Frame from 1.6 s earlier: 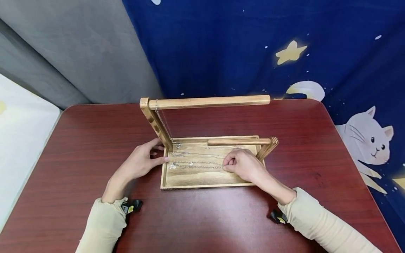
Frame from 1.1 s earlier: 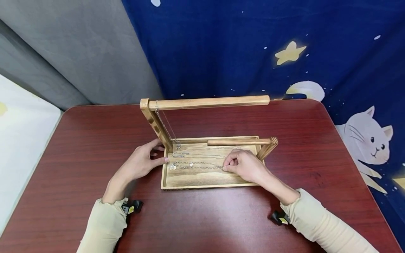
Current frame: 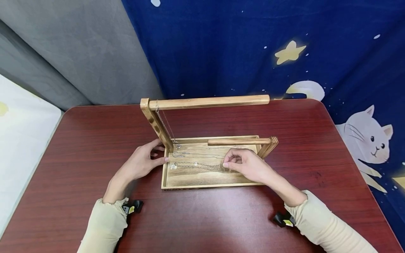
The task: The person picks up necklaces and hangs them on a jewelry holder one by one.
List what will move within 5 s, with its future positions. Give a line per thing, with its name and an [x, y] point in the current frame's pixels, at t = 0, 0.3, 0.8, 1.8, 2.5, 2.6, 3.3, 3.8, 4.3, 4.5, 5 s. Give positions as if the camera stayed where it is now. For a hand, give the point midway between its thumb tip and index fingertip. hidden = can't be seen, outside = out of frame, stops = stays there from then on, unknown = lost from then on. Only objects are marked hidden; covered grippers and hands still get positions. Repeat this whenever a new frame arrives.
silver link necklace with white pendant: [197, 166] [198, 166] [199, 167] [202, 169] [206, 173] [207, 172] [214, 170] [219, 167] [229, 160] [237, 157] [245, 152]
right hand: [221, 166] [221, 165] [219, 165] [217, 169] [218, 170] [218, 169] [224, 161] [229, 158] [236, 151] [242, 148] [253, 143]

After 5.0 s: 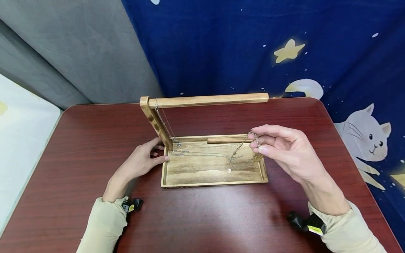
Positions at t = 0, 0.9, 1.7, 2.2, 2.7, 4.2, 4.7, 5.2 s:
silver link necklace with white pendant: [244, 150] [269, 143] [294, 139] [300, 132] [296, 124] [266, 111] [257, 112] [245, 117]
right hand: [252, 141] [283, 136] [311, 126] [320, 116] [318, 104] [279, 90] [269, 91] [253, 98]

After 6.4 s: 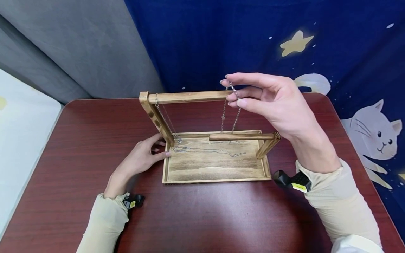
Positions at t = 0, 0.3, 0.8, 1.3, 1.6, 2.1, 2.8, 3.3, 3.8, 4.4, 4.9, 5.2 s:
silver link necklace with white pendant: [230, 115] [222, 117] [215, 119] [203, 123] [201, 124] [192, 125] [187, 124] [184, 124] stops
right hand: [229, 91] [220, 93] [209, 96] [196, 102] [192, 104] [183, 108] [180, 113] [177, 117] [183, 121] [192, 122] [204, 127] [211, 128]

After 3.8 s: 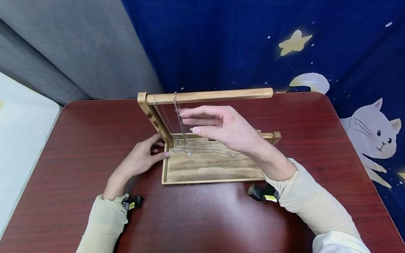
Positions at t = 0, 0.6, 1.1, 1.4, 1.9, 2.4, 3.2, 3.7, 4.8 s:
right hand: [182, 122] [190, 123] [203, 127] [210, 128] [217, 131] [226, 136] [227, 149] [227, 155] [226, 155]

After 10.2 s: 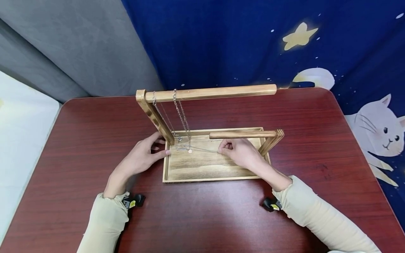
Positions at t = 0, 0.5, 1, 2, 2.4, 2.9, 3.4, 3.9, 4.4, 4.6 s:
thin silver necklace with elongated pendant: [202, 150] [204, 150] [205, 152] [207, 153] [208, 155] [210, 156] [213, 159] [218, 163] [223, 163] [226, 161]
right hand: [215, 151] [217, 147] [214, 152] [214, 154] [214, 157] [214, 159] [213, 159] [215, 159] [220, 158] [225, 156]

